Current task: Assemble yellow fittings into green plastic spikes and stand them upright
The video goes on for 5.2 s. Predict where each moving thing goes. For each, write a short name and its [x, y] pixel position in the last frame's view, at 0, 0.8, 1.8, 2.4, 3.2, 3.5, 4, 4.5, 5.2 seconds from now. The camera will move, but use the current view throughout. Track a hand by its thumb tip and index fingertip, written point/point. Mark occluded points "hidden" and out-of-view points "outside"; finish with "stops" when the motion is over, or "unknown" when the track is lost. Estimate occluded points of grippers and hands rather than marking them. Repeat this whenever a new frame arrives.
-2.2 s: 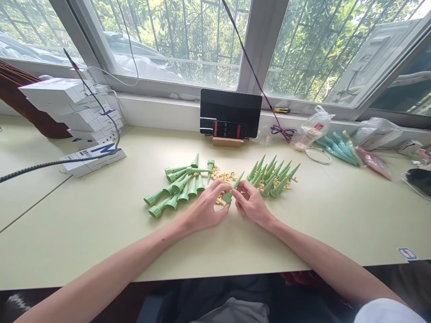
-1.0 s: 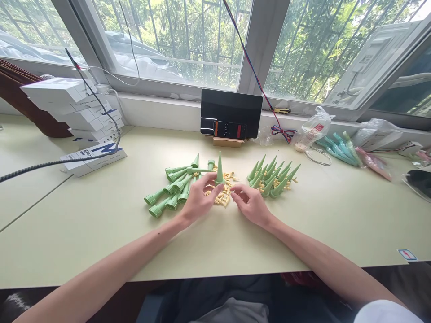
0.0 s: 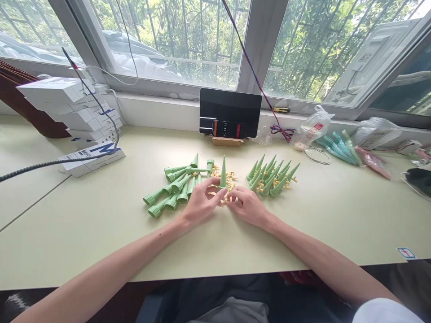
green plastic spike: hidden hidden hidden [253, 186] [248, 192] [235, 202] [233, 205] [214, 178] [214, 178]
left hand: [229, 190]/[227, 185] [226, 182]/[226, 182] [223, 190]/[221, 185] [222, 189]/[219, 185] [227, 196]/[229, 194] [236, 212]/[233, 206] [234, 211]/[234, 212] [225, 183]/[223, 185] [225, 183]/[223, 186]
right hand: [229, 202]/[227, 202] [229, 200]/[230, 203] [238, 192]/[237, 194] [256, 177]/[262, 167] [250, 178]/[248, 177] [240, 189]/[237, 187] [241, 194]/[233, 190] [235, 189]/[234, 174] [238, 187]/[232, 177]

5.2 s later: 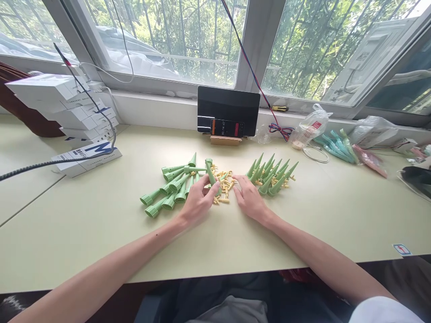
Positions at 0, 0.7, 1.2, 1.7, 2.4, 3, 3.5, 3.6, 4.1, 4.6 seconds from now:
green plastic spike: [211, 178] [225, 195] [214, 191] [223, 189] [217, 196] [217, 196] [218, 179] [218, 179] [219, 177] [220, 187]
left hand: [223, 182]/[221, 185] [228, 199]/[228, 194] [218, 192]/[218, 191] [221, 191]/[221, 192] [225, 194]/[224, 195] [223, 195]/[226, 188] [218, 183]/[218, 179] [217, 183]/[218, 180] [223, 187]/[221, 181] [226, 193]/[227, 194]
right hand: [236, 187]/[230, 177] [235, 189]/[234, 189] [232, 192]/[236, 193] [229, 189]/[234, 195] [232, 190]/[231, 193] [234, 187]/[232, 190] [233, 192]/[231, 191] [233, 193]/[231, 192] stops

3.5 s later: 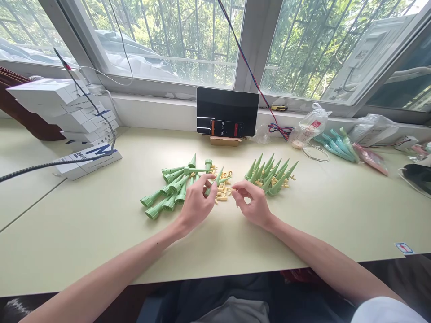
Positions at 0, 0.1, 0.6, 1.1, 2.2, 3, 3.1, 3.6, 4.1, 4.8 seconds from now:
green plastic spike: [218, 179] [217, 179] [219, 178] [220, 188] [220, 200] [216, 195] [214, 196] [215, 198] [215, 199] [214, 194]
green plastic spike: hidden hidden hidden hidden [288, 169] [288, 169] [288, 169] [290, 173] [232, 166] [233, 178]
small yellow fitting: [231, 188] [231, 188] [228, 188] [229, 192] [229, 197] [227, 192] [225, 192] stops
left hand: [218, 184]/[218, 180] [217, 184]/[218, 180] [223, 187]/[221, 182] [226, 194]/[228, 195] [222, 204]/[228, 198] [225, 195]/[227, 196] [225, 195]/[226, 196] [224, 197]/[225, 198] [224, 198]/[225, 197] [226, 196]/[224, 202]
right hand: [233, 193]/[231, 191] [233, 194]/[231, 192] [231, 192]/[230, 193] [231, 194]/[228, 193] [231, 196]/[230, 203] [279, 150]/[279, 166] [306, 135]/[304, 147] [294, 160]/[296, 165] [244, 175]/[238, 178] [235, 189]/[234, 194]

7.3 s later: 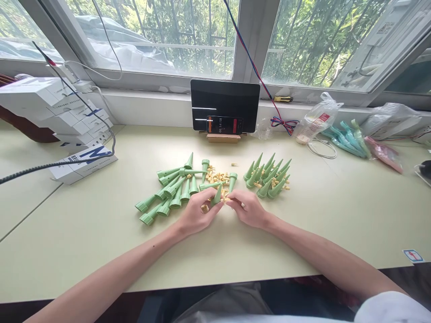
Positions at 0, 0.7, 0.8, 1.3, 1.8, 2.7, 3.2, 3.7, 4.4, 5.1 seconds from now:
left hand: [224, 202]/[221, 206] [224, 202]/[221, 206] [223, 203]/[220, 207] [224, 201]/[221, 205] [224, 204]/[220, 209] [224, 202]/[221, 207] [224, 202]/[225, 200] [223, 200]/[229, 197] [221, 200]/[231, 195] [220, 199]/[226, 200]
right hand: [227, 201]/[230, 207] [228, 200]/[229, 204] [229, 200]/[231, 207] [228, 201]/[227, 202] [230, 201]/[234, 211] [229, 201]/[228, 205] [229, 200]/[228, 203] [229, 201]/[228, 204] [228, 206]/[229, 214] [228, 202]/[226, 195]

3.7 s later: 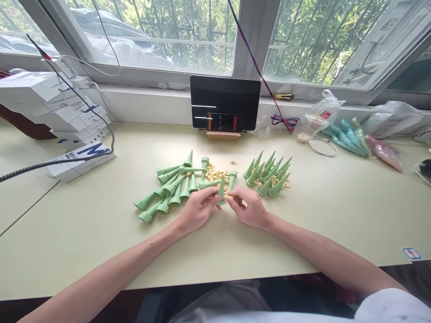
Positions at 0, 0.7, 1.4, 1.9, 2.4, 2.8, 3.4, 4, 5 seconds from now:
green plastic spike: [222, 191] [220, 192] [220, 192] [239, 193] [252, 188] [252, 189] hidden hidden hidden
green plastic spike: [232, 180] [232, 180] [232, 180] [232, 180] [232, 180] [232, 180] [232, 180] [236, 189] [220, 200]
left hand: [223, 198]/[229, 195] [220, 198]/[230, 193] [220, 197]/[225, 198] [221, 199]/[226, 196] [220, 197]/[224, 198] [219, 197]/[221, 200] [218, 198]/[226, 201] [218, 198]/[226, 202] [224, 197]/[222, 180]
right hand: [229, 199]/[228, 202] [227, 204]/[229, 213] [228, 200]/[226, 193] [244, 186]/[244, 190] [253, 180]/[256, 186] [256, 176]/[254, 171] [232, 166]/[231, 162] [234, 169]/[231, 167] [219, 167]/[221, 171]

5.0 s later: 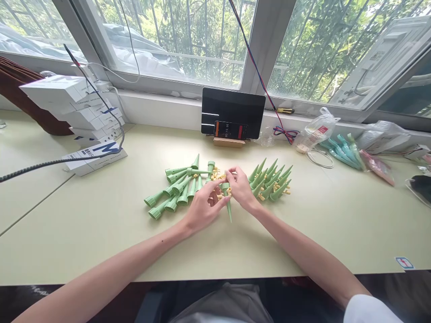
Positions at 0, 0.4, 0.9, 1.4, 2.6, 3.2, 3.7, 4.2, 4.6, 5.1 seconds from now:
green plastic spike: [228, 199] [230, 199] [221, 197] [224, 195] [223, 196] [218, 192] stops
left hand: [230, 197]/[229, 182] [230, 199]/[223, 197] [223, 189]/[215, 195] [224, 189]/[215, 190] [225, 189]/[218, 189] [222, 185]/[218, 181] [226, 191]/[222, 181] stops
right hand: [226, 170]/[226, 174] [224, 173]/[224, 177] [228, 184]/[230, 187] [231, 189]/[227, 187] [231, 190]/[231, 188] [229, 192]/[229, 189] [228, 193]/[228, 191] [227, 193]/[228, 192] [230, 190]/[231, 200] [227, 192]/[227, 196]

